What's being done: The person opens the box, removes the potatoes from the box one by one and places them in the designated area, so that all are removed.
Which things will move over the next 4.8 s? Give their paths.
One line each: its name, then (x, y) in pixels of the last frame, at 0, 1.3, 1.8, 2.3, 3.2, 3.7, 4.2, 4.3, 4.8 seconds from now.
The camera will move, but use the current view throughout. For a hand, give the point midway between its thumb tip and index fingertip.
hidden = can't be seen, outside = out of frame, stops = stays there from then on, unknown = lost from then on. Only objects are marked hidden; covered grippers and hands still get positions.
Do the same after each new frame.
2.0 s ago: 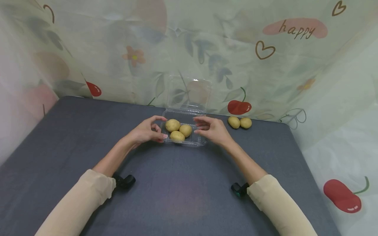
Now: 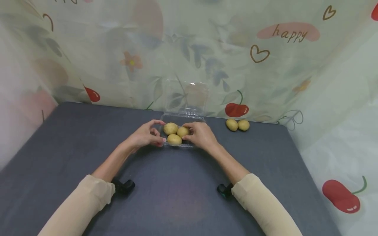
small round yellow potato: (183, 132) (191, 127) (199, 125) (207, 126) (222, 130) (229, 132) (235, 132) stops
right hand: (182, 132) (190, 126) (198, 124) (205, 125) (219, 129) (226, 130) (232, 131) stops

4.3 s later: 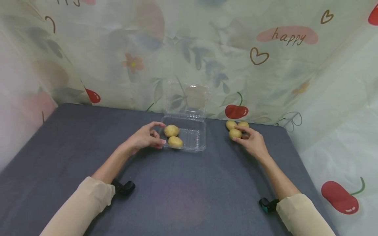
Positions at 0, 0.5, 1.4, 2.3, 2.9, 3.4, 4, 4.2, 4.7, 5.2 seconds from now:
right hand: (232, 132) (233, 134) (235, 132) (229, 126) (216, 127) (204, 129) (192, 133) (188, 134) (181, 136) (177, 138)

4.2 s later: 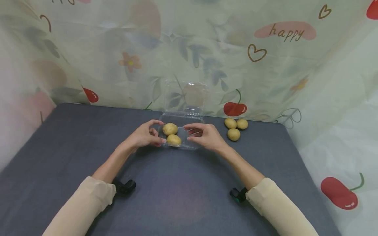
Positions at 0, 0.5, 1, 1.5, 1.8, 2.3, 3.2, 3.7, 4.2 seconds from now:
oval yellow potato: (174, 140) (174, 140) (174, 140) (173, 139) (173, 140) (174, 137) (188, 132) (197, 126) (210, 125)
right hand: (187, 132) (179, 134) (175, 137) (172, 137) (172, 138) (173, 134) (186, 130) (194, 125) (207, 124)

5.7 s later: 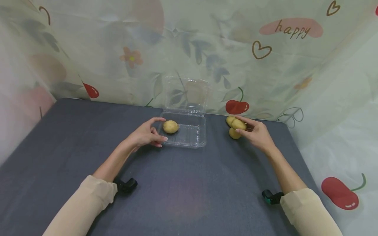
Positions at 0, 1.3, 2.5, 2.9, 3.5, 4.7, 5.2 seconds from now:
oval yellow potato: (239, 125) (247, 129) (247, 133) stops
right hand: (234, 123) (244, 127) (245, 129) (248, 126) (244, 123) (219, 120) (208, 121)

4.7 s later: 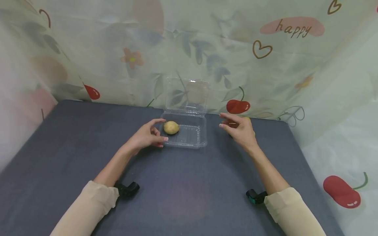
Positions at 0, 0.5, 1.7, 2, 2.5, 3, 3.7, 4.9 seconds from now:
right hand: (220, 120) (209, 121) (187, 119) (183, 120) (177, 121) (173, 123) (170, 126) (175, 125)

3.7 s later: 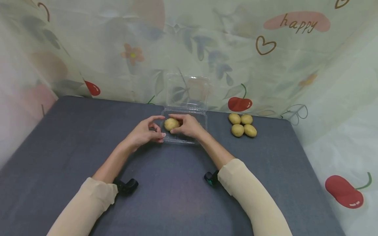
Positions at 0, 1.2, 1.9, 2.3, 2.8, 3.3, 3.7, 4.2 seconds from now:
large yellow potato: (172, 125) (177, 123) (187, 121) (196, 120) (206, 121) (216, 124) (225, 125) (235, 128)
right hand: (170, 123) (176, 122) (186, 120) (194, 119) (203, 120) (213, 122) (222, 124) (232, 126)

